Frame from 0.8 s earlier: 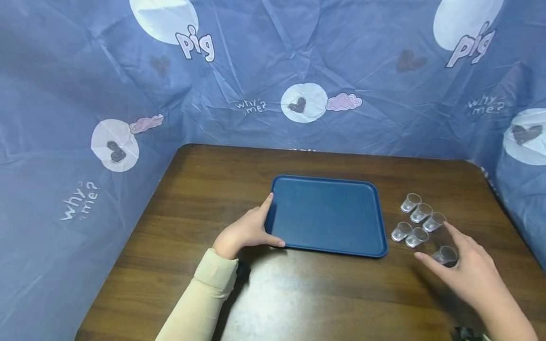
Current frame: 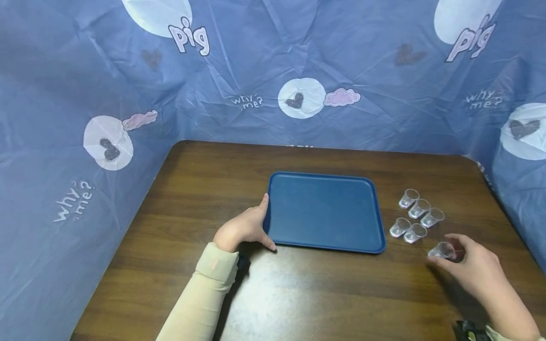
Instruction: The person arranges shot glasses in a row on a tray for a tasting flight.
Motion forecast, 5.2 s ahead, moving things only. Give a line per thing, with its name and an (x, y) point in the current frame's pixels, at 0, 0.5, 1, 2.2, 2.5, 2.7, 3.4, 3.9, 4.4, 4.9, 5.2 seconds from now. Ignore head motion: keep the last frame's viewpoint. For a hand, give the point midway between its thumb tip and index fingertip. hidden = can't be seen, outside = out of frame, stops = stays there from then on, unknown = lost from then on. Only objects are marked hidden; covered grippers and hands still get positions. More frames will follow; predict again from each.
clear shot glass: (441, 251) (438, 251) (436, 250) (400, 221) (374, 214) (357, 211) (307, 204) (286, 202) stops
right hand: (426, 243) (428, 247) (424, 245) (389, 219) (364, 213) (348, 211) (301, 206) (282, 203) stops

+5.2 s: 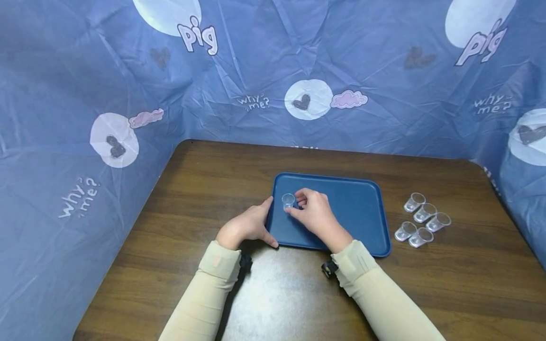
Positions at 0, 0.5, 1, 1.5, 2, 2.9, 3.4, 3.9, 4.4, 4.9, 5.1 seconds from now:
clear shot glass: (421, 237) (421, 237) (421, 237) (421, 237) (421, 237) (421, 237) (421, 237) (422, 238) (424, 238) (429, 232) (428, 229)
right hand: (286, 201) (304, 197) (336, 197) (370, 201) (390, 208) (414, 226) (413, 233) (411, 234) (412, 235) (417, 228) (416, 225)

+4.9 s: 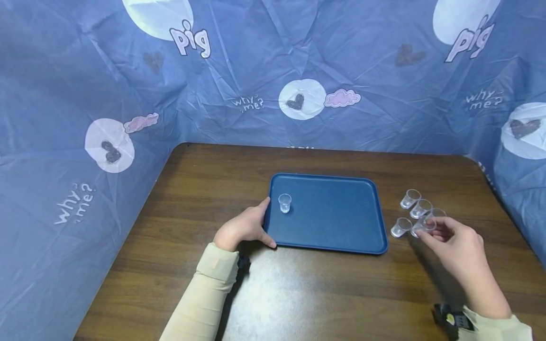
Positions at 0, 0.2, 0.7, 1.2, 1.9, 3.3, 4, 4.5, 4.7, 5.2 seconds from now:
clear shot glass: (423, 227) (422, 224) (408, 218) (383, 211) (349, 208) (308, 203) stops
right hand: (412, 224) (411, 221) (398, 215) (374, 210) (341, 207) (302, 203) (298, 204) (299, 204) (302, 204) (320, 200)

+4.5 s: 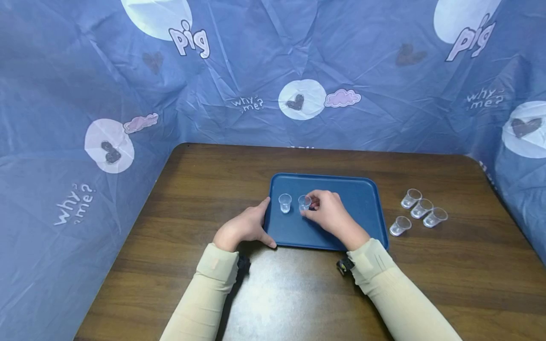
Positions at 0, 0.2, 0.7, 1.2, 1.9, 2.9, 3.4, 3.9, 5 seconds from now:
clear shot glass: (400, 225) (400, 225) (400, 225) (400, 225) (400, 225) (400, 226) (400, 226) (403, 223) (367, 210)
right hand: (299, 204) (302, 204) (320, 200) (348, 197) (385, 202) (391, 224) (389, 227) (391, 224) (357, 211)

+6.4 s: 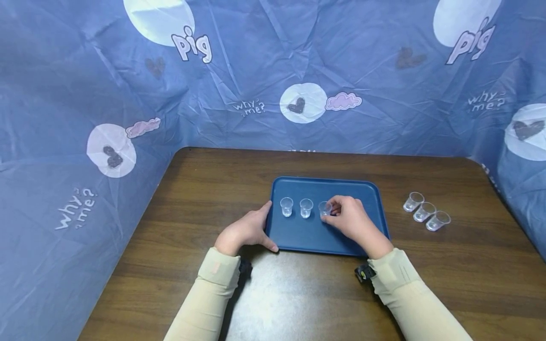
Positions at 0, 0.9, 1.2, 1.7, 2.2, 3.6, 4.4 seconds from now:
right hand: (319, 211) (318, 209) (322, 208) (337, 206) (356, 206) (423, 207) (441, 210)

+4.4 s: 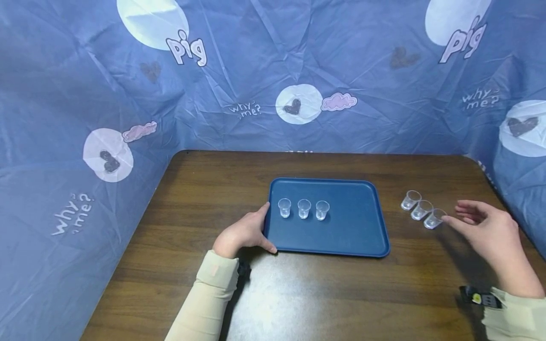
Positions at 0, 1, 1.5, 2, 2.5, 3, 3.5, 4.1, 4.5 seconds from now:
clear shot glass: (434, 219) (435, 220) (435, 219) (440, 221) (436, 218) (422, 214) (396, 214) (366, 211) (354, 212)
right hand: (438, 208) (424, 218) (424, 218) (427, 219) (423, 216) (411, 212) (384, 212) (358, 210) (345, 210)

